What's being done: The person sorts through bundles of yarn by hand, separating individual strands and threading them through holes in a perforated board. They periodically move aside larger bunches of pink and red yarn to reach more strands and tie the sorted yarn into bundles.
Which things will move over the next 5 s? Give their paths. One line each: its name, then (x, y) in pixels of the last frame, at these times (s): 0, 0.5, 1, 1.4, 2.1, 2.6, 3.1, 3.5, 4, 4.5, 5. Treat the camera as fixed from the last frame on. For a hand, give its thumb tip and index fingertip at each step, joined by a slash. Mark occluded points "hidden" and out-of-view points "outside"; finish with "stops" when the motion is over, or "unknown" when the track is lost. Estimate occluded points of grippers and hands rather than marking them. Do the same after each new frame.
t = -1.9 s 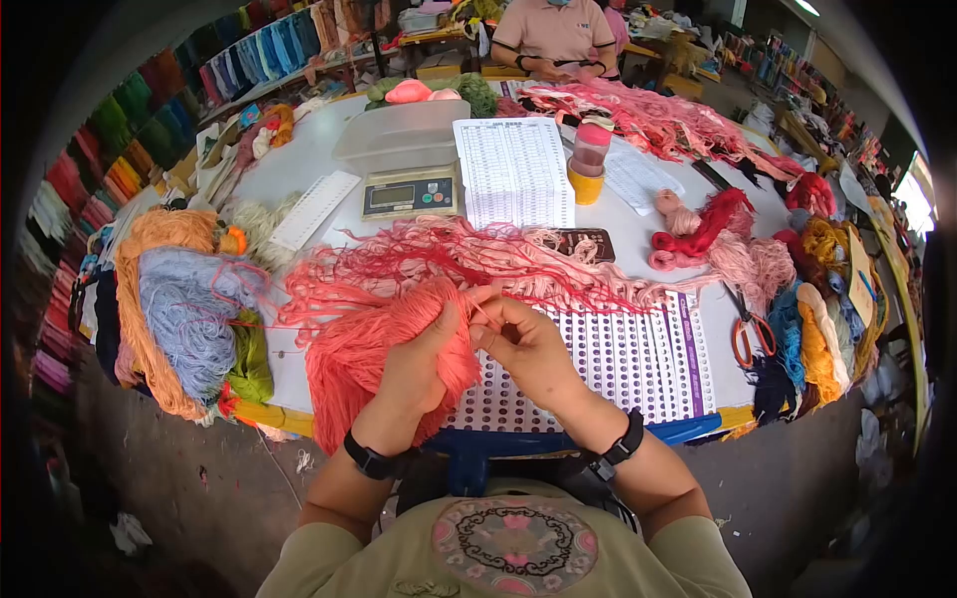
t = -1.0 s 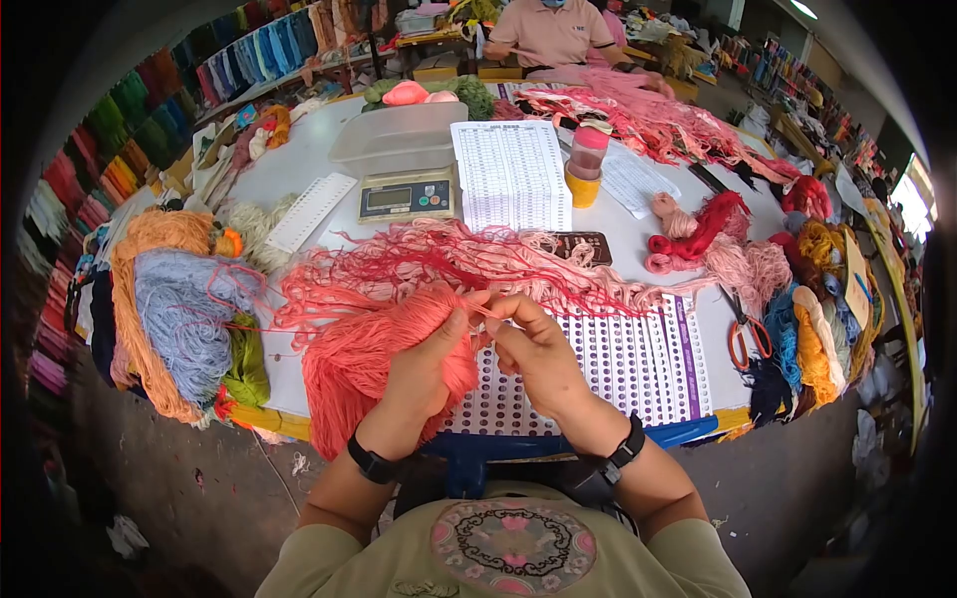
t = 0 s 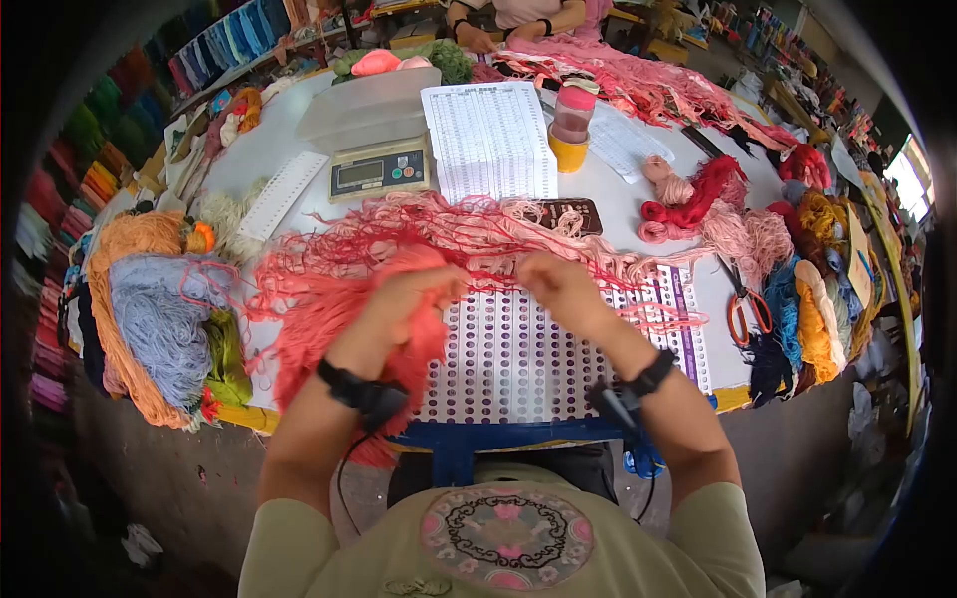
coral pink yarn skein: (359, 321) (369, 313) (368, 313) (374, 312) (351, 330) (356, 342) (350, 346) (353, 343) (351, 343) (351, 345) (371, 340)
left hand: (449, 270)/(460, 277) (481, 293)/(483, 310) (461, 285)/(473, 289) (466, 317)/(465, 324) (365, 263)/(413, 244) (447, 295)/(477, 271) (445, 302)/(468, 288) (453, 302)/(471, 285) (450, 300)/(467, 288) (458, 304)/(471, 289) (321, 283)/(350, 274)
right hand: (533, 279)/(529, 275) (500, 294)/(504, 287) (500, 297)/(505, 290) (487, 303)/(490, 294) (462, 291)/(463, 282) (467, 318)/(462, 313) (479, 311)/(475, 308) (477, 309)/(472, 302) (490, 298)/(485, 295) (492, 296)/(483, 299) (630, 246)/(621, 243)

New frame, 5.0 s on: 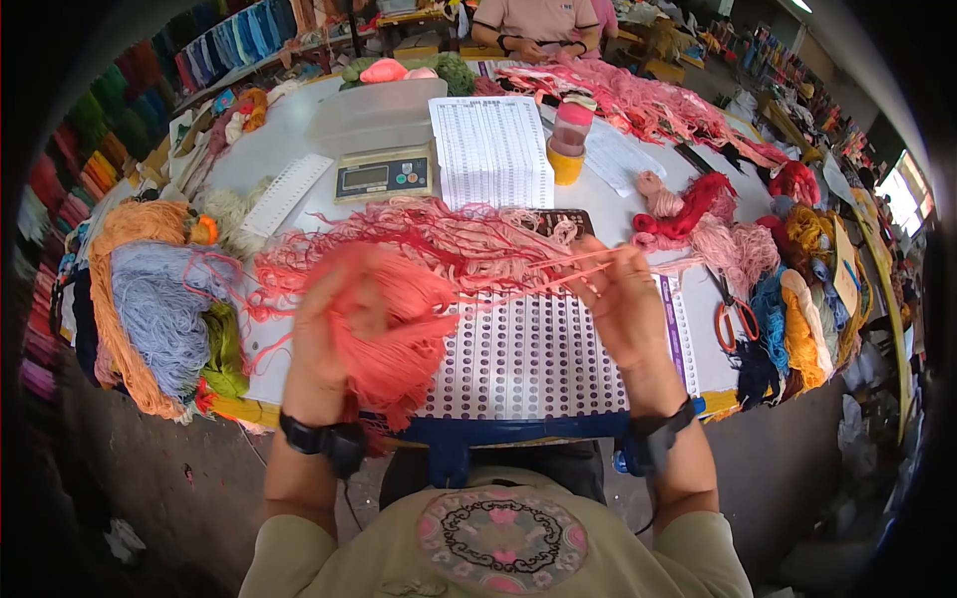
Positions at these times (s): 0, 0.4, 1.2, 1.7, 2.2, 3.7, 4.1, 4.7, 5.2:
coral pink yarn skein: (381, 326) (340, 325) (386, 299) (388, 299) (395, 308) (369, 327) (367, 329) (396, 322) (365, 314)
left hand: (337, 269)/(365, 262) (250, 244)/(269, 220) (501, 297)/(500, 313) (487, 285)/(500, 286) (452, 286)/(452, 296) (445, 274)/(489, 270) (455, 280)/(488, 280) (358, 249)/(378, 256) (322, 226)/(342, 219)
right hand: (622, 248)/(614, 245) (735, 260)/(730, 251) (514, 296)/(518, 293) (512, 301)/(518, 299) (508, 311)/(513, 302) (489, 305)/(482, 302) (504, 290)/(495, 292) (642, 246)/(633, 246) (717, 250)/(713, 240)

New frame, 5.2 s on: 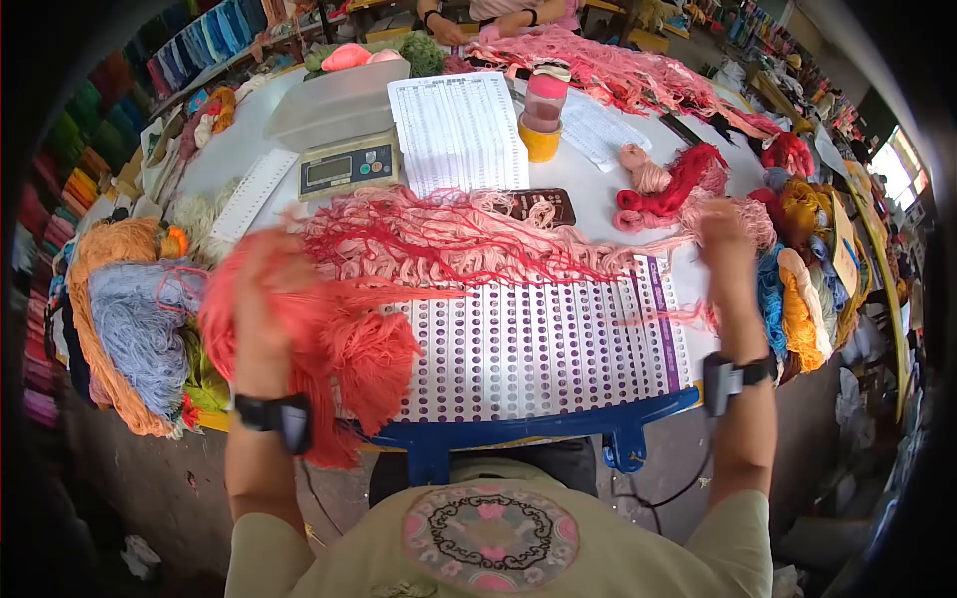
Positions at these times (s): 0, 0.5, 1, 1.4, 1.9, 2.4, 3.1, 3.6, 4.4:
coral pink yarn skein: (321, 326) (361, 303) (364, 301) (370, 303) (330, 308) (353, 322) (326, 345) (352, 330) (380, 297)
left hand: (268, 237)/(289, 227) (486, 296)/(484, 307) (473, 283)/(477, 292) (496, 304)/(502, 313) (262, 229)/(265, 236) (391, 264)/(444, 243) (439, 306)/(458, 283) (300, 263)/(310, 268) (502, 294)/(499, 301)
right hand: (709, 232)/(705, 221) (508, 291)/(508, 286) (507, 291)/(512, 283) (496, 293)/(493, 286) (499, 306)/(507, 284) (458, 298)/(450, 281) (475, 306)/(463, 299) (660, 229)/(650, 235) (524, 288)/(526, 286)

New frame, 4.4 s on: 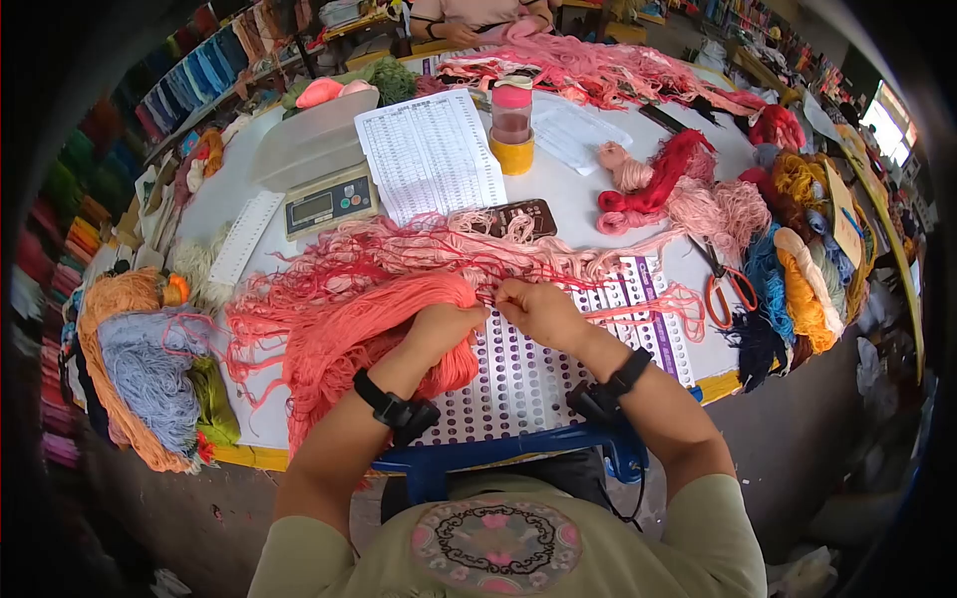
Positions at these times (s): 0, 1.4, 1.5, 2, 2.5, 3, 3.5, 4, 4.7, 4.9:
coral pink yarn skein: (366, 329) (373, 344) (350, 340) (327, 362) (319, 374) (323, 371) (334, 363) (334, 367) (334, 357) (338, 348)
left hand: (485, 314)/(483, 321) (407, 298)/(414, 311) (321, 286)/(326, 296) (327, 299)/(369, 273) (402, 331)/(434, 306) (409, 316)/(442, 298) (425, 311)/(455, 286) (425, 305)/(457, 290) (200, 297)/(211, 282) (369, 272)/(386, 265)
right hand: (505, 307)/(507, 304) (498, 324)/(506, 311) (496, 324)/(505, 311) (458, 324)/(463, 311) (444, 344)/(436, 340) (460, 325)/(450, 330) (465, 330)/(456, 329) (485, 318)/(476, 318) (803, 268)/(801, 264) (650, 270)/(644, 258)

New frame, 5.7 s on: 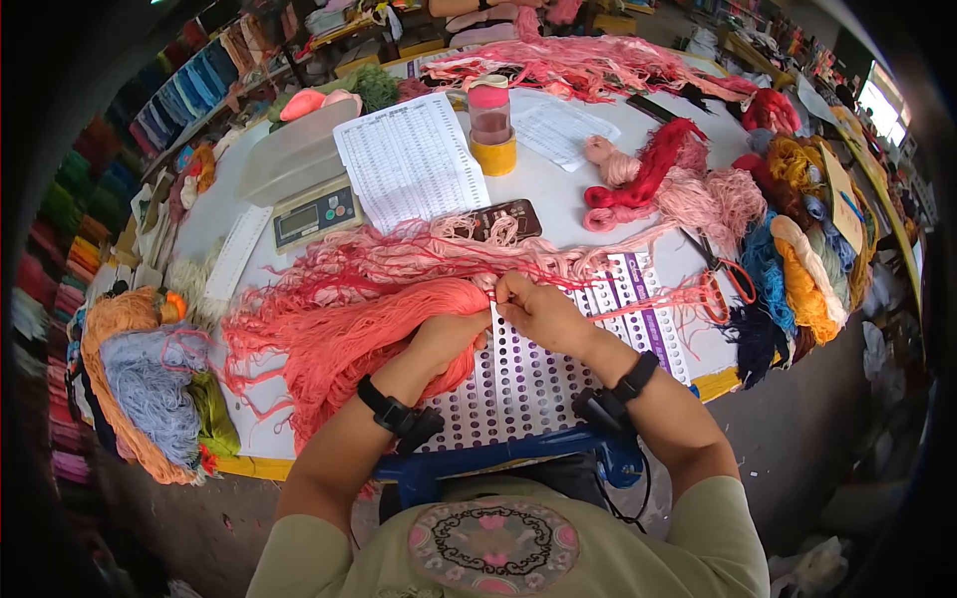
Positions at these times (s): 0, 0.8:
left hand: (491, 316)/(494, 327) (468, 319)/(462, 326)

